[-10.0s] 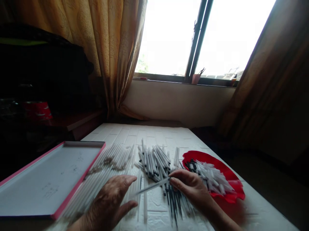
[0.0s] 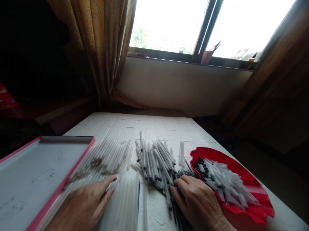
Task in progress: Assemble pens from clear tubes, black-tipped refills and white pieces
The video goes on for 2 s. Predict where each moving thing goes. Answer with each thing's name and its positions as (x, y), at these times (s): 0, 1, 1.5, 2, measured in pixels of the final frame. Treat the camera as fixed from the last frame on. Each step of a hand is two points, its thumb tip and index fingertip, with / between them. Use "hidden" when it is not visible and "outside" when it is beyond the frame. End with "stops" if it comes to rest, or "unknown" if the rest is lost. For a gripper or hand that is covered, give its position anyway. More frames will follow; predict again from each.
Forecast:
right hand: (175, 182)/(178, 194) (178, 193)/(174, 195) (181, 193)/(175, 193) (178, 191)/(175, 195)

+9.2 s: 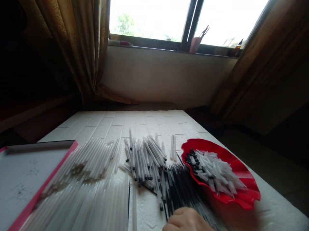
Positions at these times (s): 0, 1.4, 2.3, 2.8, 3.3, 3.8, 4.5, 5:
clear pen with black end: hidden hidden hidden hidden (168, 181) (153, 216) (164, 189) (169, 202)

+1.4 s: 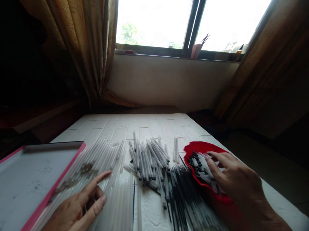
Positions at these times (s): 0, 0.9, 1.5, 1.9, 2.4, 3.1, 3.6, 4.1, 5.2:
clear pen with black end: hidden hidden hidden (171, 178) (158, 209) (168, 186) (172, 197) (172, 211) (176, 218)
right hand: (209, 156)/(207, 153) (164, 186)/(155, 185) (153, 175)/(151, 180) (191, 165)/(184, 165) (173, 182)/(169, 187) (184, 174)/(181, 179) (187, 176)/(184, 183) (187, 184)/(185, 194) (184, 188)/(183, 200)

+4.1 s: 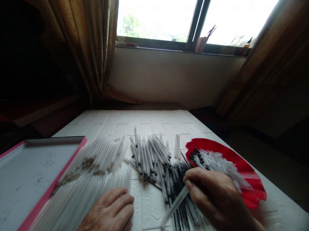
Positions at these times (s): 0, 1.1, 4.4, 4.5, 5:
clear pen with black end: (175, 206) (178, 213) (134, 200) (136, 202) (137, 214)
left hand: (129, 214)/(133, 210) (136, 219)/(136, 204) (115, 222)/(118, 202) (115, 219)/(116, 210) (114, 228)/outside
right hand: (190, 180)/(188, 190) (187, 184)/(186, 196) unknown

